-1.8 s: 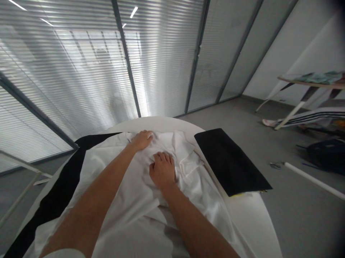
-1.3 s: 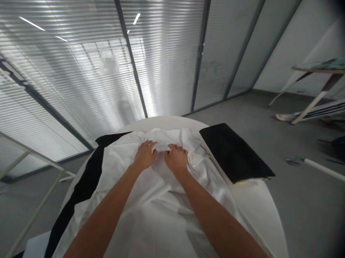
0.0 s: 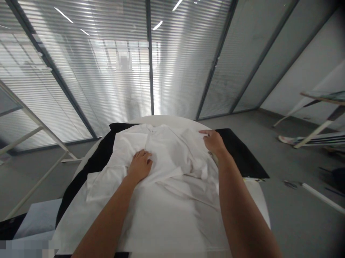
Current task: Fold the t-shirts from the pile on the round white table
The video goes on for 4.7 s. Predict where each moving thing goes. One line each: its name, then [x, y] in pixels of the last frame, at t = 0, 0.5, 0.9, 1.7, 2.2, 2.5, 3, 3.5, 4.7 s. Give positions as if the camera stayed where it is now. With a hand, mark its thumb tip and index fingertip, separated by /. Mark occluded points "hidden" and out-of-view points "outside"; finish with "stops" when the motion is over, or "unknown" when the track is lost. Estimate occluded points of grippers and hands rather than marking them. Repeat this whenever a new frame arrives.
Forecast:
white t-shirt: hidden [162, 182] [162, 182] [160, 181] [160, 181] [160, 181] [160, 181] [158, 181] [158, 176]

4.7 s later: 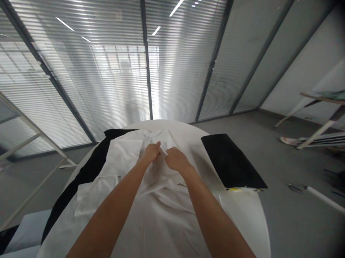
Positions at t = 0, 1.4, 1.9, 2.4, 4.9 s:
white t-shirt: [151, 186] [136, 197] [135, 195] [139, 197] [166, 179]
right hand: [168, 156]/[167, 155] [153, 186]/[145, 184] [122, 217]/[117, 208] [145, 175]/[140, 170] [177, 160]/[177, 159]

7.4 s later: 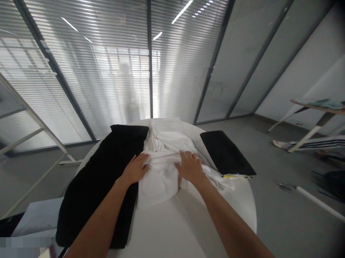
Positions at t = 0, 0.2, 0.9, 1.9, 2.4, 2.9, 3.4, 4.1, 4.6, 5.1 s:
white t-shirt: [166, 161] [167, 162] [169, 164] [169, 168] [168, 169] [168, 170] [165, 169] [164, 168] [166, 161] [169, 145]
left hand: [148, 166]/[151, 157] [148, 174]/[153, 165] [164, 188]/[168, 190] [162, 189]/[164, 186] [161, 172]/[164, 163] [167, 175]/[160, 153] [150, 162]/[150, 152] [147, 165]/[150, 152] [162, 182]/[161, 165] [165, 155]/[163, 147]
right hand: [176, 163]/[181, 153] [171, 171]/[175, 159] [179, 170]/[179, 166] [191, 164]/[187, 157] [175, 158]/[173, 152] [172, 167]/[166, 147] [161, 182]/[159, 156] [170, 191]/[165, 158] [172, 182]/[168, 164] [175, 159]/[177, 150]

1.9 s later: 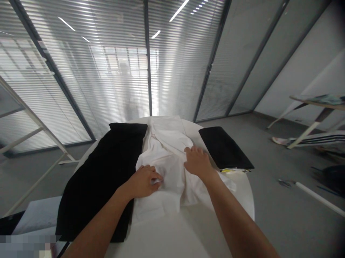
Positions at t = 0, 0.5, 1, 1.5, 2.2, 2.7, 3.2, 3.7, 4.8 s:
white t-shirt: [167, 163] [167, 164] [166, 165] [163, 164] [162, 163] [164, 157] [168, 142] [168, 144] [165, 147]
left hand: [160, 184]/[163, 181] [159, 167]/[162, 159] [165, 170]/[158, 149] [149, 157]/[148, 148] [145, 161]/[148, 148] [160, 177]/[160, 161] [163, 151]/[161, 143] [155, 148]/[157, 147] [140, 174]/[155, 168]
right hand: [189, 159]/[186, 153] [173, 154]/[171, 148] [170, 161]/[164, 142] [159, 177]/[157, 151] [169, 185]/[163, 154] [170, 177]/[167, 160] [173, 155]/[175, 146] [174, 156]/[177, 144] [176, 166]/[168, 159]

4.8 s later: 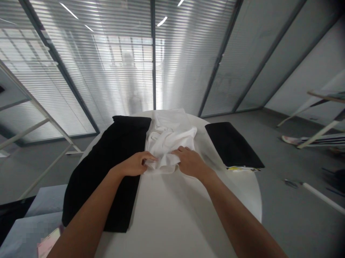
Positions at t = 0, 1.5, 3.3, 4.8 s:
white t-shirt: [170, 142] [171, 144] [172, 154] [173, 163]
left hand: [143, 168]/[158, 163] [146, 170]/[151, 170] [148, 164]/[158, 156] [154, 155]/[156, 151]
right hand: [180, 161]/[172, 154] [207, 168]/[197, 160] [199, 171]/[198, 173] [194, 156]/[195, 155]

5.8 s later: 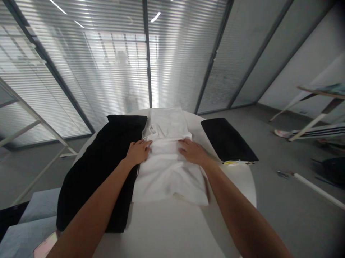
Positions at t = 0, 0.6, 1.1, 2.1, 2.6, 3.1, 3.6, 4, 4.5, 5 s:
white t-shirt: [168, 154] [168, 154] [169, 155] [170, 157] [170, 163] [170, 165] [170, 170] [170, 175] [169, 178] [170, 183]
left hand: [148, 148]/[152, 142] [149, 154]/[148, 145] [151, 161]/[147, 151] [150, 158]/[152, 149] [149, 157]/[155, 149] [154, 155]/[153, 155] [154, 164]/[157, 163] [155, 159]/[157, 159] [156, 156]/[158, 153] [156, 157]/[158, 153]
right hand: [180, 149]/[179, 142] [189, 148]/[188, 145] [187, 149]/[189, 145] [187, 153]/[188, 148] [188, 151]/[187, 146] [186, 151]/[185, 153] [188, 167]/[180, 162] [179, 153]/[176, 153] [178, 153]/[174, 149] [179, 155]/[171, 152]

